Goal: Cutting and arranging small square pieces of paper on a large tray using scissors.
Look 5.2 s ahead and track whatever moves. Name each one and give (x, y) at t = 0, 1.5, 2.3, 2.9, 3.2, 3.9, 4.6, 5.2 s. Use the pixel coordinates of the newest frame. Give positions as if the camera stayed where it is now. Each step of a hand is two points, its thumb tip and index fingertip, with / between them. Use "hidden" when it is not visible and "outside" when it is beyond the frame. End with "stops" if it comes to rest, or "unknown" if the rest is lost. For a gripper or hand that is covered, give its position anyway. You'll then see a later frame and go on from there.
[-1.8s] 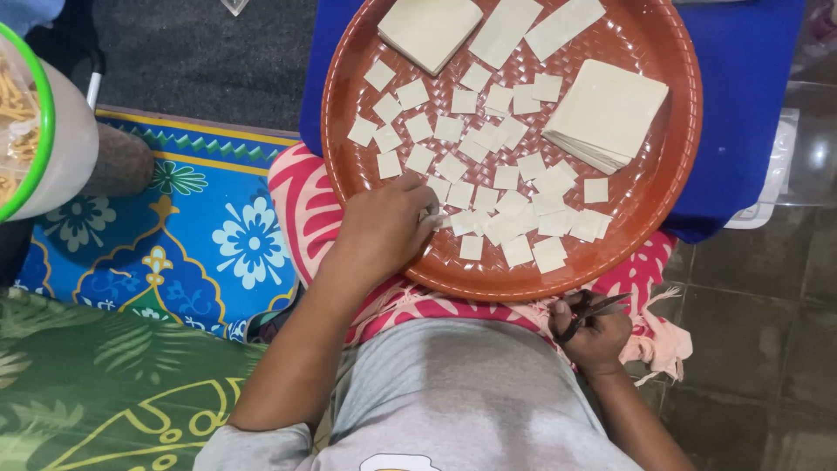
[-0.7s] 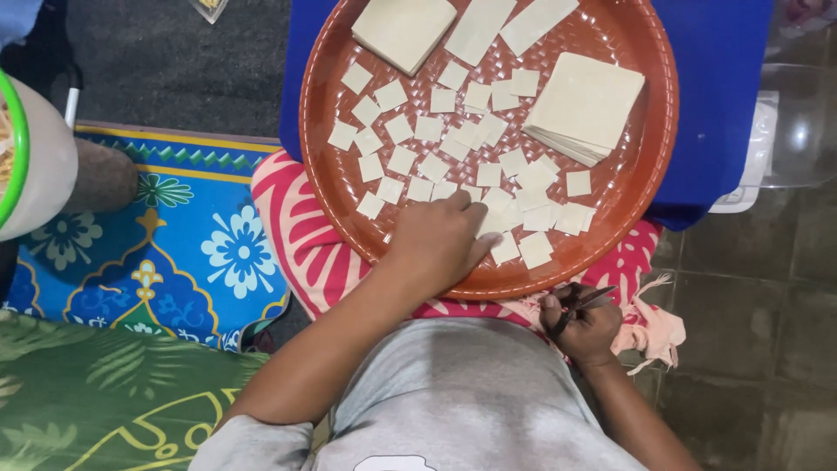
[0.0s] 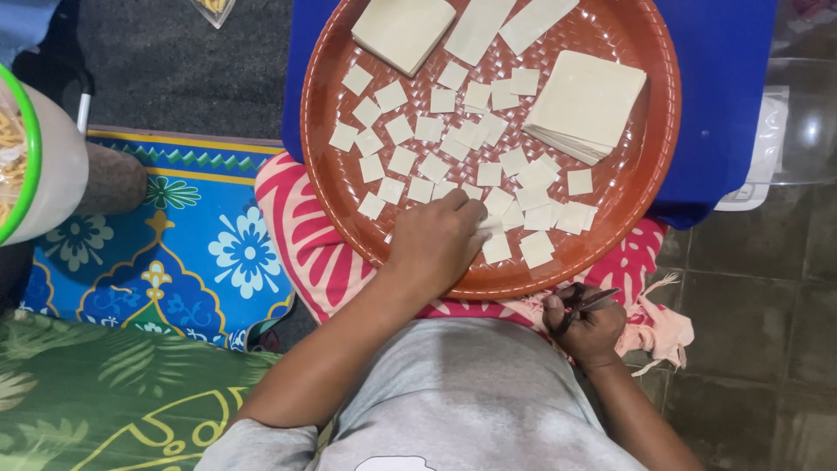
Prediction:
small paper square: (489, 225) (348, 173) stops
small paper square: hidden hidden hidden (483, 227) (486, 231) (393, 233) stops
left hand: (475, 238)/(476, 218) (403, 205)/(408, 192) (451, 233)/(449, 218) (481, 253)/(485, 243) (479, 255)/(484, 244) (382, 244)/(377, 232) (479, 229)/(500, 213) (467, 208)/(479, 189)

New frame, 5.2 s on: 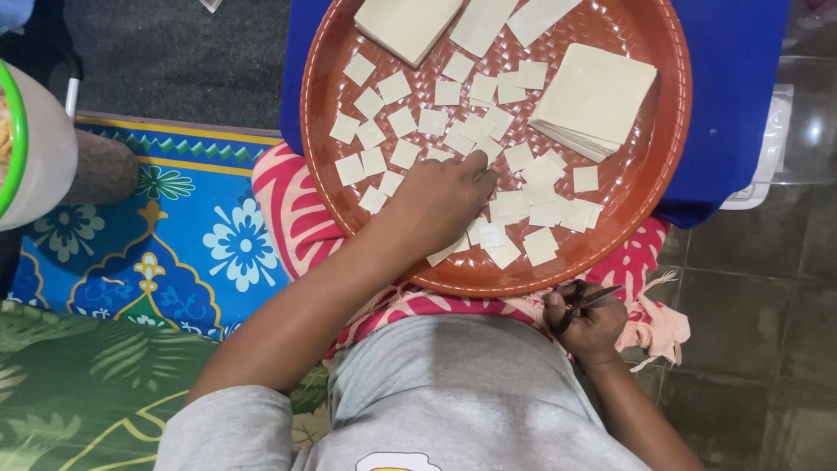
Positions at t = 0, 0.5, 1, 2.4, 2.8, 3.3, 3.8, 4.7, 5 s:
small paper square: (487, 152) (483, 178) stops
left hand: (469, 203)/(482, 184) (514, 234)/(516, 212) (508, 238)/(515, 214) (510, 235)/(521, 217) (523, 216)/(531, 191) (512, 231)/(517, 223) (502, 233)/(520, 217) (477, 257)/(494, 234) (474, 257)/(492, 240)

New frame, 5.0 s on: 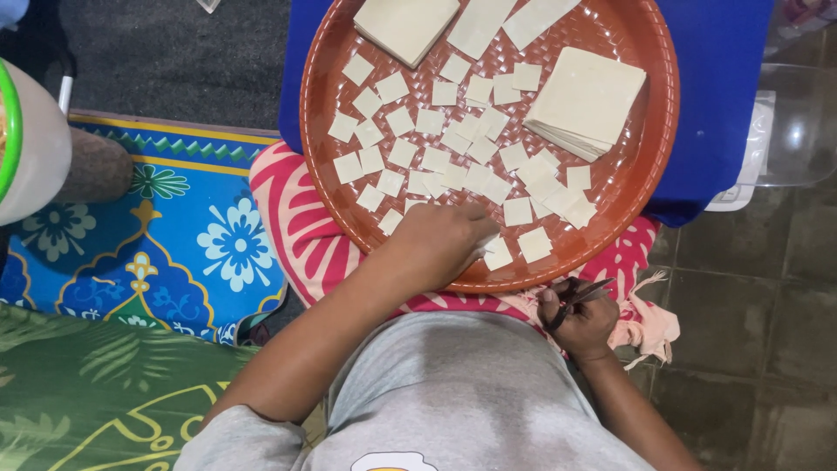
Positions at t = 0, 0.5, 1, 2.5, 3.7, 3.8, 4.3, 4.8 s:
small paper square: (487, 241) (487, 241) (470, 262) (461, 258) stops
left hand: (470, 254)/(488, 237) (469, 248)/(486, 238) (453, 278)/(454, 277) (488, 211)/(494, 208) (471, 195)/(465, 135) (475, 190)/(468, 134) (472, 178)/(468, 129) (480, 201)/(481, 136)

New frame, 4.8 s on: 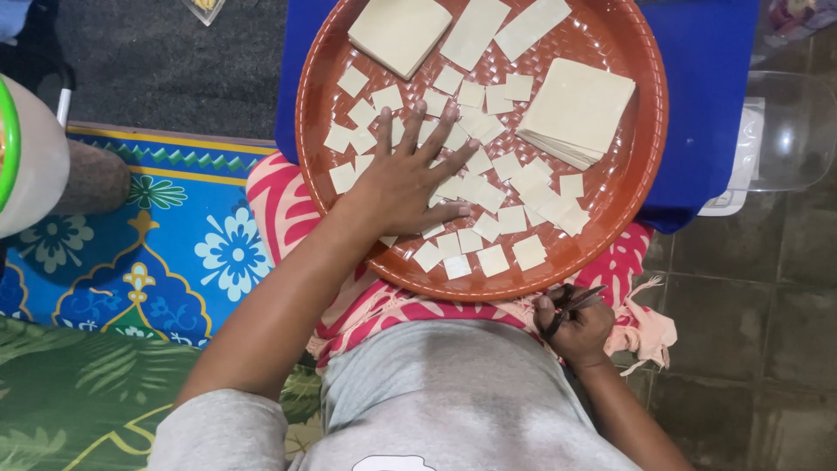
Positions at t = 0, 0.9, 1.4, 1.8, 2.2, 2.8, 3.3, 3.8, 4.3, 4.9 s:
left hand: (475, 209)/(475, 145) (493, 185)/(489, 132) (481, 181)/(469, 128) (488, 195)/(490, 147) (486, 182)/(490, 136) (484, 146)/(476, 119) (475, 167)/(476, 110) (459, 177)/(457, 122) (455, 173)/(449, 122) (460, 174)/(460, 134)

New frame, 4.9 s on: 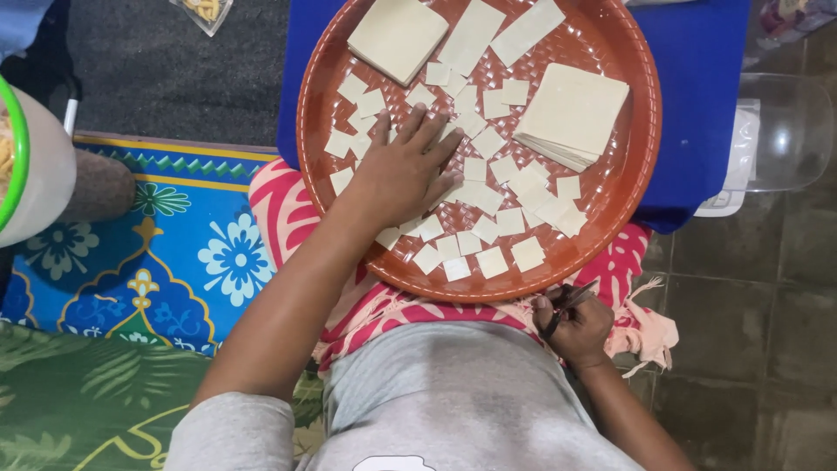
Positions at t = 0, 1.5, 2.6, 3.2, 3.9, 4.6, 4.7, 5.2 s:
left hand: (458, 177)/(457, 137) (495, 104)/(493, 116) (490, 110)/(521, 86) (364, 146)/(371, 119) (378, 161)/(369, 130) (400, 161)/(393, 121) (420, 180)/(415, 131) (444, 210)/(434, 169)

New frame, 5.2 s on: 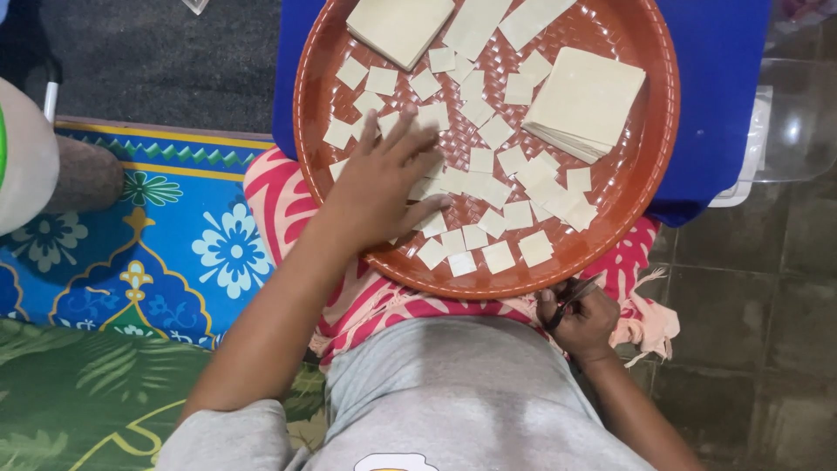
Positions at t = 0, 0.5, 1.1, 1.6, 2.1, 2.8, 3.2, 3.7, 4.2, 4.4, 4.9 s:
left hand: (452, 204)/(442, 160) (455, 219)/(455, 173) (451, 225)/(449, 179) (452, 225)/(444, 198) (450, 217)/(443, 204) (474, 217)/(476, 181) (472, 220)/(467, 193) (400, 171)/(395, 151) (413, 236)/(415, 200) (435, 243)/(426, 208) (457, 242)/(450, 193)

